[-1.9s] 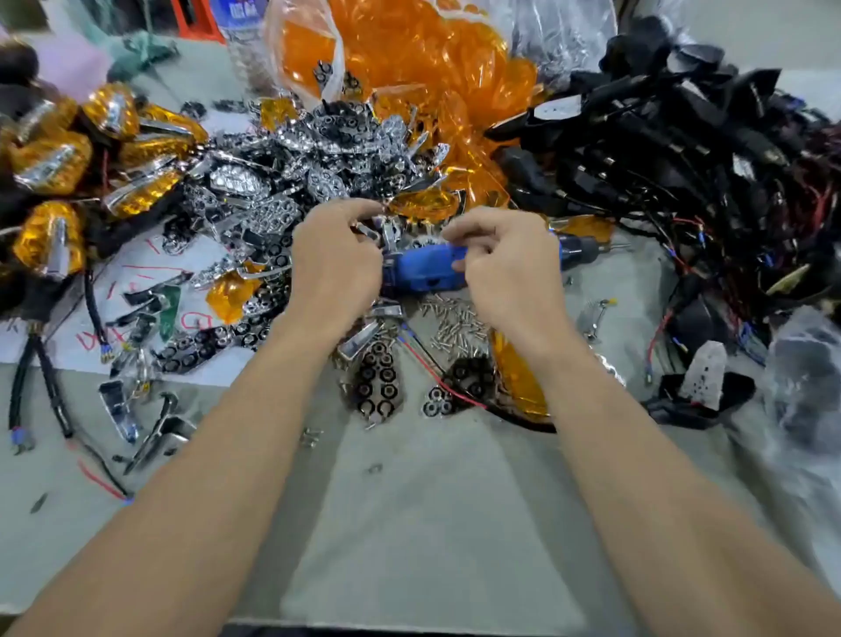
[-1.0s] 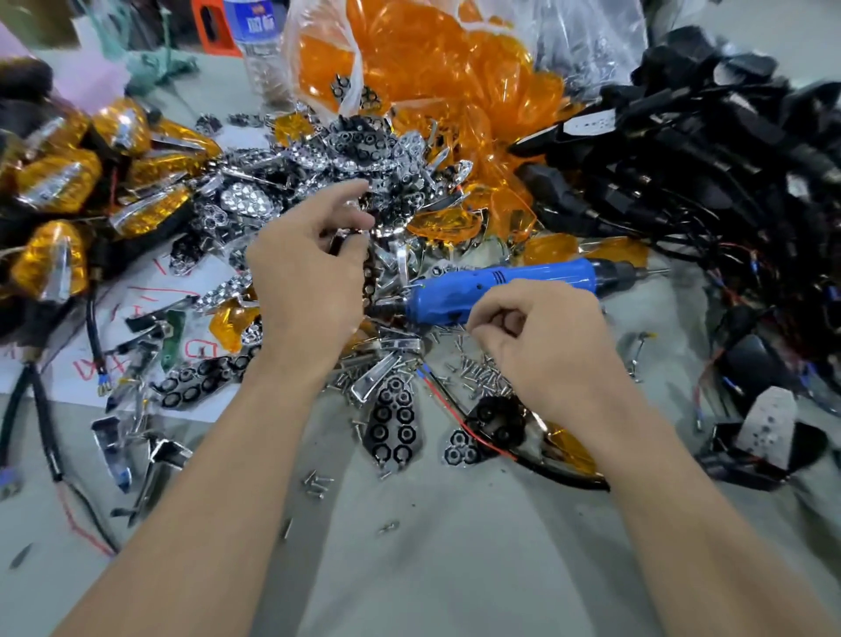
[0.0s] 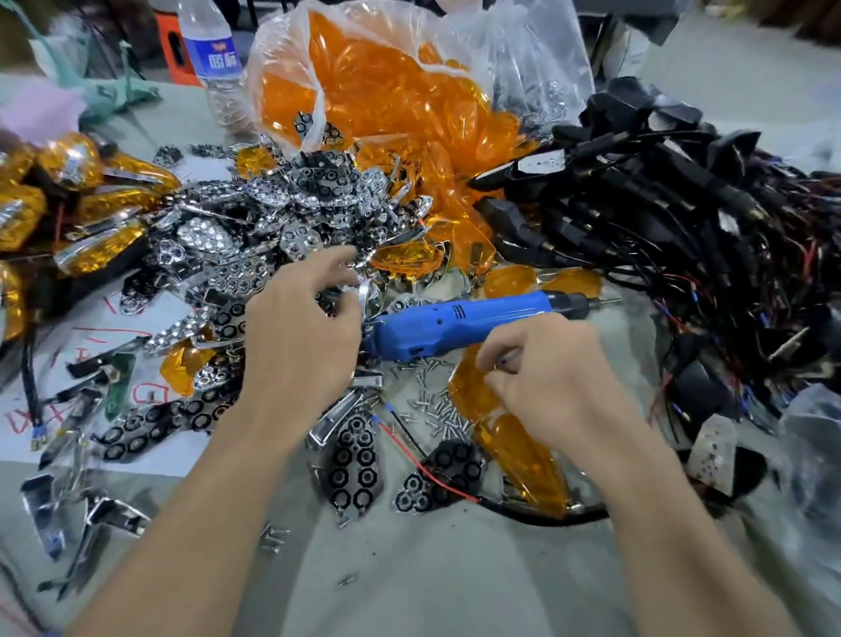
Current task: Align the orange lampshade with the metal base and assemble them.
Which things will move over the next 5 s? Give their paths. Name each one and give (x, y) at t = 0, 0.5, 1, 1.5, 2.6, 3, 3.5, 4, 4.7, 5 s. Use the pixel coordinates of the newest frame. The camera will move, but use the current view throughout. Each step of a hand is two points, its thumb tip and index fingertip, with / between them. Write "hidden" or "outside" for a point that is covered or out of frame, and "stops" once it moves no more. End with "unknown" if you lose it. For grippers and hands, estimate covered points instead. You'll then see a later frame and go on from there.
orange lampshade: (473, 384) (473, 384) (459, 381) (445, 341) (417, 301) (431, 305) (424, 301) (435, 314) (431, 329) (425, 323)
chrome trim strip: (364, 297) (444, 330) (502, 389) hidden hidden (480, 329) (455, 340) (449, 344) (441, 358) (432, 362)
left hand: (350, 285)/(354, 234) (432, 320)/(445, 311) (505, 398)/(462, 380) (428, 323)/(440, 351) (446, 340)/(418, 325) (431, 312)/(459, 299) (443, 326)/(451, 285) (445, 334)/(460, 300) (432, 350)/(465, 310) (429, 349)/(448, 322)
right hand: (490, 369)/(477, 369) (446, 326)/(450, 270) (499, 345)/(489, 337) (498, 363)/(490, 367) (452, 325)/(456, 310) (475, 327)/(490, 282) (453, 333)/(461, 275) (447, 341)/(463, 308) (447, 361)/(456, 333) (433, 348)/(453, 293)

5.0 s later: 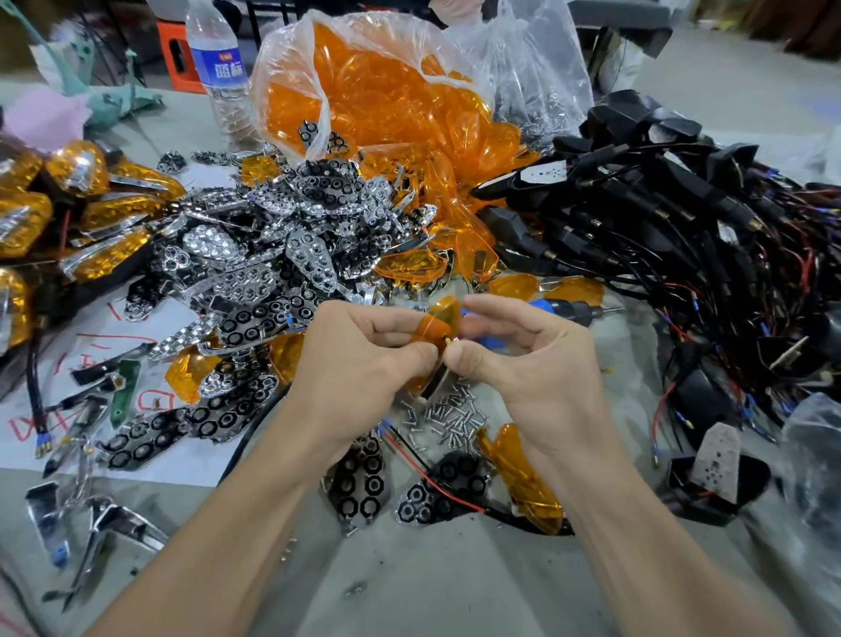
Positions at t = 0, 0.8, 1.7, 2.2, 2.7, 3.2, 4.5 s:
orange lampshade: (436, 335) (452, 346) (430, 338) (432, 354) (441, 347) (416, 346) (440, 317)
chrome trim strip: (439, 372) (455, 390) (447, 364) (447, 382) (450, 381) (445, 369) (446, 321)
left hand: (436, 358)/(455, 332) (473, 363)/(476, 345) (445, 341)/(448, 326) (439, 354)/(455, 334) (460, 378)/(474, 315) (442, 344)/(445, 306) (426, 350)/(438, 281)
right hand: (440, 358)/(460, 304) (466, 364)/(449, 310) (447, 338)/(425, 338) (446, 358)/(417, 354) (454, 354)/(430, 354) (447, 342)/(433, 342) (438, 362)/(433, 341)

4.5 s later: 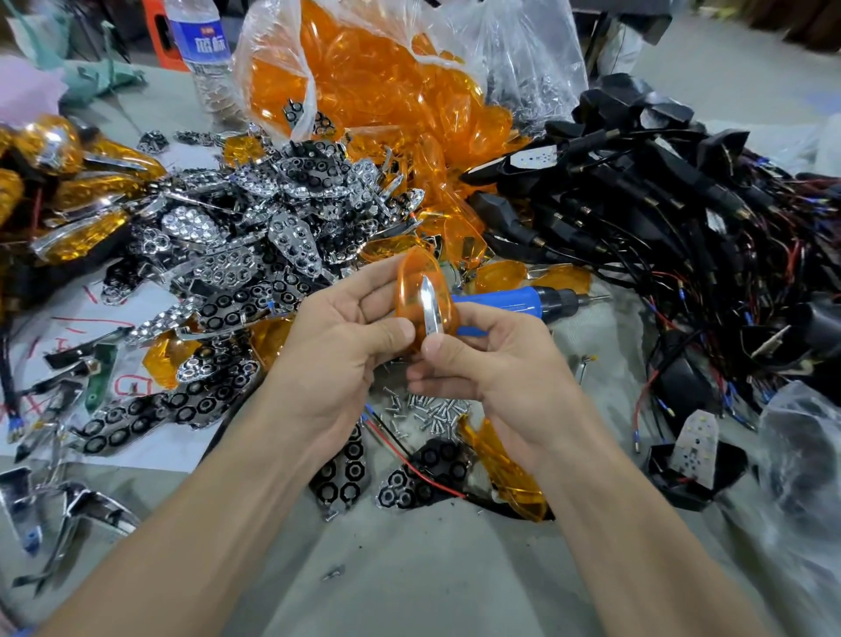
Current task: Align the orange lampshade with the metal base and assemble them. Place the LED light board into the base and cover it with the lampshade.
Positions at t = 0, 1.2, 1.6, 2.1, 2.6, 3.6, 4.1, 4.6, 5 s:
orange lampshade: (424, 302) (422, 318) (428, 313) (458, 332) (426, 366) stops
chrome trim strip: (430, 306) (434, 331) (435, 319) (451, 339) (456, 370) stops
black lamp base with LED board and wires: (493, 211) (493, 211) (493, 211) (493, 211) (498, 212) (374, 271) (389, 287) (343, 285) (356, 328)
left hand: (410, 335)/(421, 265) (438, 336)/(420, 319) (423, 312)/(427, 306) (437, 357)/(452, 263) (408, 355)/(419, 287) (366, 293)/(389, 263) (392, 301)/(408, 245) (345, 286)/(367, 242) (367, 329)/(402, 302)
right hand: (420, 347)/(416, 326) (441, 350)/(442, 301) (449, 333)/(435, 296) (484, 336)/(459, 335) (596, 255)/(566, 237) (409, 267)/(402, 283) (393, 272)/(377, 257) (382, 231)/(368, 258) (366, 242)/(341, 249)

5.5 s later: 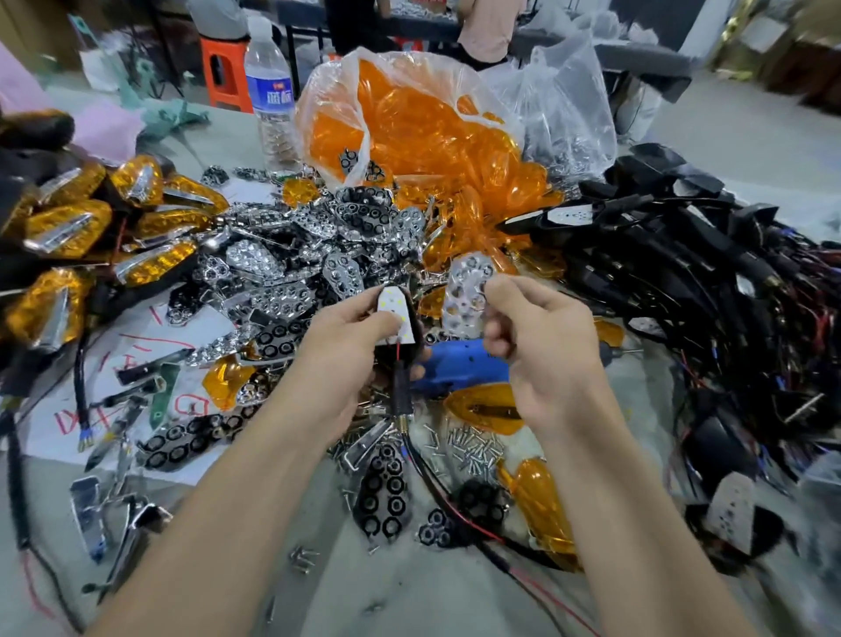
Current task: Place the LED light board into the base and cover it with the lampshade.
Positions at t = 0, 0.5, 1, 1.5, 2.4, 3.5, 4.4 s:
orange lampshade: (485, 407) (485, 407) (485, 407) (485, 407) (485, 407) (488, 410) (437, 343)
chrome trim strip: (491, 411) (491, 411) hidden hidden hidden (496, 411) (443, 333)
black lamp base with LED board and wires: (396, 322) (398, 311) (403, 313) (422, 350) (428, 347) (409, 347) (417, 350)
chrome LED reflector plate: (465, 294) (428, 331) (422, 319) (424, 334) (425, 328) (408, 332) (409, 332)
left hand: (393, 321)/(408, 298) (405, 300)/(421, 292) (407, 304)/(423, 289) (400, 298)/(441, 307) (428, 342)/(443, 290) (408, 334)/(421, 295) (423, 326)/(441, 298)
right hand: (483, 292)/(479, 294) (443, 347)/(441, 307) (435, 340)/(433, 360) (430, 350)/(444, 368) (421, 347)/(427, 322) (500, 383)/(496, 386) (446, 334)/(426, 320)

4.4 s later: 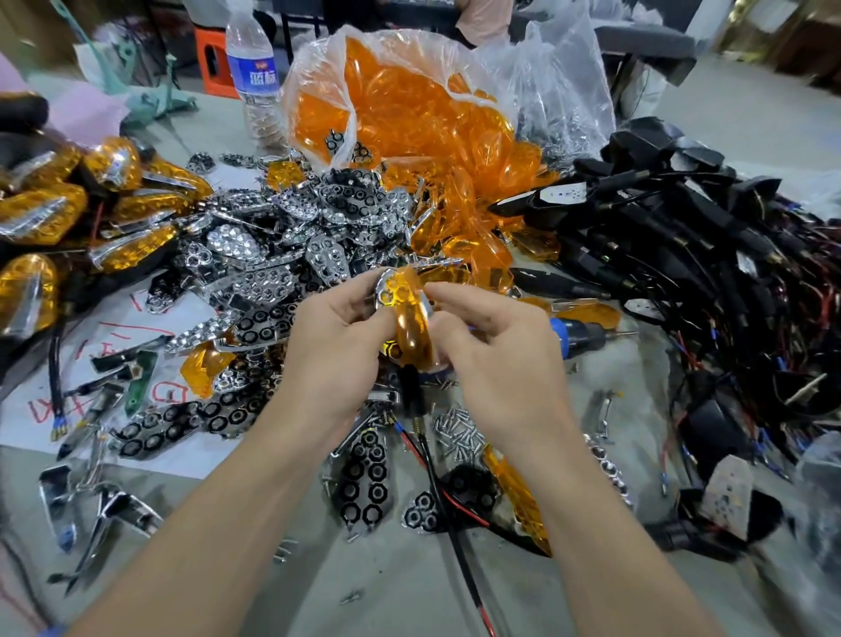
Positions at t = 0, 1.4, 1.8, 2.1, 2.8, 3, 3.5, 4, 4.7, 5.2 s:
orange lampshade: (411, 318) (420, 292) (416, 300) (414, 301) (406, 301) (407, 300) (402, 308) (416, 312) (415, 311) (422, 314)
chrome trim strip: (426, 313) (444, 303) (440, 308) (437, 310) (430, 307) (428, 307) (413, 305) (414, 326) hidden hidden
black lamp base with LED board and wires: (399, 331) (406, 305) (404, 309) (403, 310) (396, 317) (395, 307) (411, 329) (445, 316) (444, 319) (448, 322)
chrome LED reflector plate: (392, 313) (406, 292) (410, 295) hidden hidden hidden hidden hidden hidden hidden
left hand: (408, 307)/(424, 276) (398, 320)/(407, 259) (398, 327)/(414, 263) (404, 319)/(413, 264) (395, 301)/(396, 264) (419, 319)/(410, 259) (407, 299)/(413, 265) (396, 270)/(437, 280) (401, 272)/(441, 261) (417, 276)/(449, 291)
right hand: (428, 313)/(402, 295) (419, 341)/(425, 279) (414, 344)/(420, 256) (417, 348)/(410, 264) (417, 353)/(421, 273) (418, 357)/(420, 280) (413, 319)/(420, 289) (410, 358)/(427, 292) (388, 330)/(392, 315) (398, 333)/(416, 345)

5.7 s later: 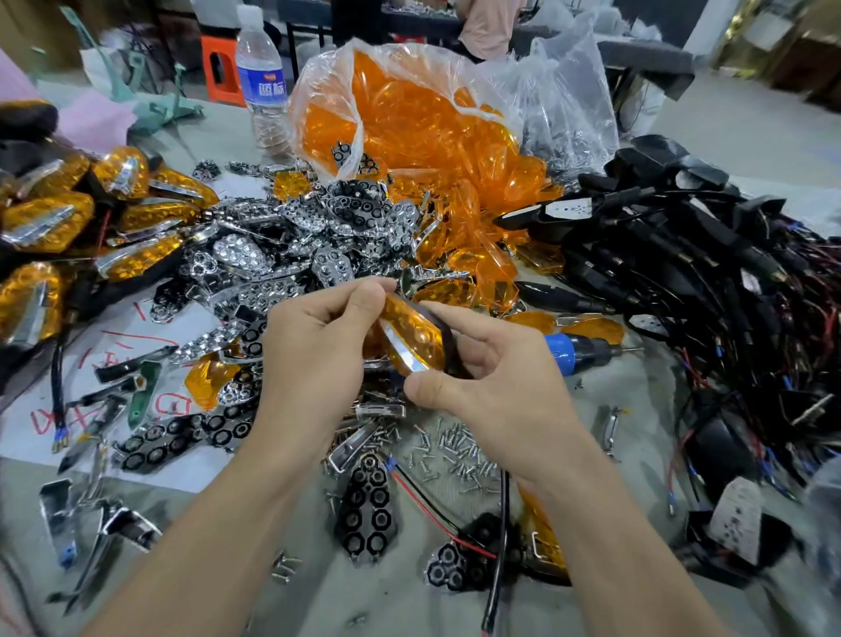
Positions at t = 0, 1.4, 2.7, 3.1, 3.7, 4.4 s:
orange lampshade: (410, 336) (426, 302) (401, 334) (409, 313) (408, 319) (367, 296)
chrome trim strip: (401, 347) hidden hidden (429, 311) (421, 319) hidden
black lamp base with LED board and wires: (442, 341) (416, 327) (419, 361) (382, 328) (398, 338) (396, 296)
left hand: (373, 280)/(396, 283) (439, 348)/(438, 287) (450, 328)/(447, 293) (433, 337)/(431, 306) (434, 362)/(421, 302) (420, 315)/(422, 294)
right hand: (400, 385)/(401, 312) (435, 364)/(447, 285) (407, 381)/(398, 337) (435, 356)/(430, 289) (448, 329)/(442, 304) (410, 377)/(400, 296)

